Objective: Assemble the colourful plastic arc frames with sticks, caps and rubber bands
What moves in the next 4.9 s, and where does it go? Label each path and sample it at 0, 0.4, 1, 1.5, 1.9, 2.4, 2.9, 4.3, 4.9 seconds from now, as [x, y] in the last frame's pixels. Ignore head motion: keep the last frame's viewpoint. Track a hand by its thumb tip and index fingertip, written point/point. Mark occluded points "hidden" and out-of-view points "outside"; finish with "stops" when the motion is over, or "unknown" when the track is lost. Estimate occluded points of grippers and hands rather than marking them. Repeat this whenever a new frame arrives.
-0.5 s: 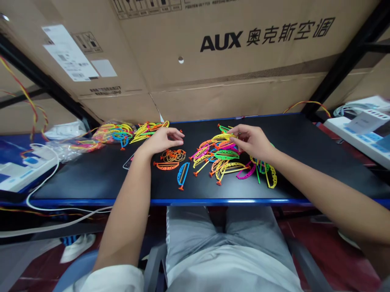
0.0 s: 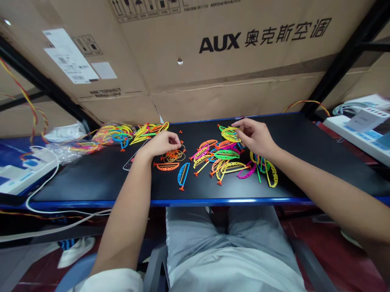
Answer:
yellow plastic arc frame: [230, 132] [235, 126] [234, 123] [244, 121] [259, 115] [242, 126] [227, 143] hidden hidden
left hand: [181, 147]/[180, 148] [186, 142]/[182, 139] [182, 135]/[179, 136] [186, 139]/[184, 138] [183, 139]/[184, 138] [181, 141]/[180, 142] [205, 137]/[202, 138] [219, 148]/[217, 146] [219, 150]/[219, 145]
right hand: [233, 131]/[231, 130] [240, 123]/[236, 124] [239, 124]/[236, 120] [248, 118]/[243, 117] [258, 110]/[253, 107] [236, 128]/[234, 130] [226, 142]/[229, 145] [220, 150]/[221, 151] [220, 152]/[221, 152]

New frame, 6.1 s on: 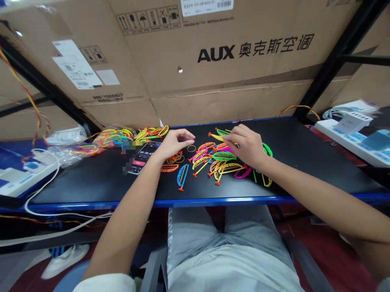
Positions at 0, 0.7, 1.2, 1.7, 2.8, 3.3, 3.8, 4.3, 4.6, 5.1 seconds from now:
yellow plastic arc frame: [222, 139] [253, 130] [246, 134] stops
yellow plastic arc frame: [267, 179] [267, 179] [267, 179] [267, 179] [267, 179] [271, 174] [273, 156] [244, 147] [233, 153] [227, 152]
small orange cap: [210, 135] [248, 126] [240, 128] stops
thin tan rubber band: [191, 148] [186, 136] [177, 132] [166, 126] [167, 127] [169, 127] [168, 128] hidden hidden hidden
left hand: [195, 143]/[193, 140] [184, 134]/[181, 131] [171, 128]/[164, 125] [175, 129]/[164, 108] [177, 119]/[174, 120] [181, 120]/[176, 121] [182, 125]/[175, 120] [194, 131]/[187, 123] [206, 135]/[200, 127] [224, 150]/[217, 149]
right hand: [225, 137]/[222, 142] [252, 131]/[249, 132] [245, 131]/[244, 127] [245, 127]/[243, 124] [254, 153]/[269, 151] [262, 170]/[266, 164] [268, 148]/[262, 147] [235, 136]/[224, 133] [225, 147]/[224, 150] [221, 152]/[223, 155]

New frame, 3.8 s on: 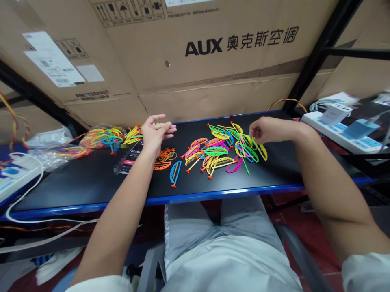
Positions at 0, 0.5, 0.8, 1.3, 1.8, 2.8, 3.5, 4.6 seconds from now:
yellow plastic arc frame: [260, 148] [233, 141] [223, 147] [217, 146] [219, 145] [209, 143] stops
left hand: [173, 122]/[165, 117] [185, 128]/[178, 119] [197, 131]/[191, 123] [215, 145]/[209, 144] [215, 150]/[212, 149] [211, 148]/[210, 139] [215, 146]/[214, 147] [213, 143]/[215, 147]
right hand: [258, 141]/[253, 141] [226, 131]/[216, 129] [217, 142]/[216, 146] [213, 147]/[215, 151] [214, 147]/[213, 145] [210, 147]/[210, 149] [211, 143]/[219, 143] [213, 139]/[219, 141]

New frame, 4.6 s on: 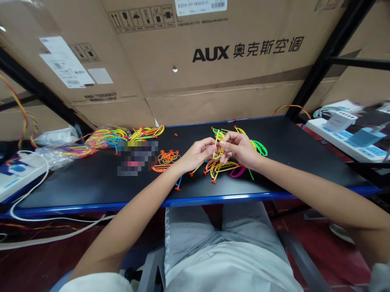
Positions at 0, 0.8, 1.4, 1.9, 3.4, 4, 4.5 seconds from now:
yellow plastic arc frame: [219, 146] [222, 145] [225, 139] [221, 141] [220, 148] stops
left hand: [219, 147]/[219, 151] [168, 117]/[172, 128] [179, 152]/[176, 150] [193, 145]/[189, 146] [210, 145]/[207, 148] stops

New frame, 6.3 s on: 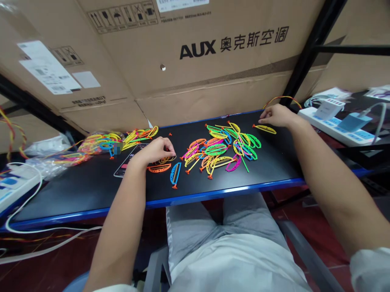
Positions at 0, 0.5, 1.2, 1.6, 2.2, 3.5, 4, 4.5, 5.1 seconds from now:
green plastic arc frame: [249, 152] [249, 152] [250, 150] [254, 147] [220, 145] [213, 144] [214, 144] [214, 145] [215, 149]
thin tan rubber band: hidden [171, 142] [160, 135] [153, 131] [182, 132] hidden hidden hidden hidden
left hand: [176, 155]/[173, 156] [169, 139]/[168, 141] [159, 127]/[150, 126] [158, 127]/[151, 123] [193, 140]/[178, 107] [215, 151]/[209, 125] [215, 148]/[218, 134] [211, 145]/[219, 135] [195, 130]/[205, 125]
right hand: [257, 124]/[260, 123] [247, 119]/[247, 119] [242, 152]/[247, 147] [243, 150]/[250, 145] [215, 145]/[218, 146] [209, 148]/[212, 149] [210, 142]/[213, 144] [210, 141]/[214, 143] [210, 144]/[216, 148]

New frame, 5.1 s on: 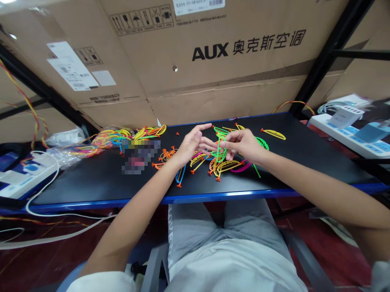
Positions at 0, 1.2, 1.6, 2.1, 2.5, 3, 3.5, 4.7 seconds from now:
green plastic arc frame: [221, 151] [236, 135] [227, 137] [222, 143] [218, 153] [218, 154] [218, 154] [219, 151]
left hand: [203, 131]/[212, 126] [183, 150]/[180, 149] [183, 145]/[179, 146] [180, 140]/[174, 142] [204, 152]/[198, 152] [216, 157]/[210, 157] [217, 156]/[210, 156] [216, 151]/[214, 139]
right hand: [217, 145]/[222, 150] [230, 129]/[233, 131] [227, 136]/[229, 137] [226, 141]/[226, 143] [218, 153]/[216, 151] [215, 154]/[214, 155] [215, 153]/[214, 155] [218, 148]/[214, 150]

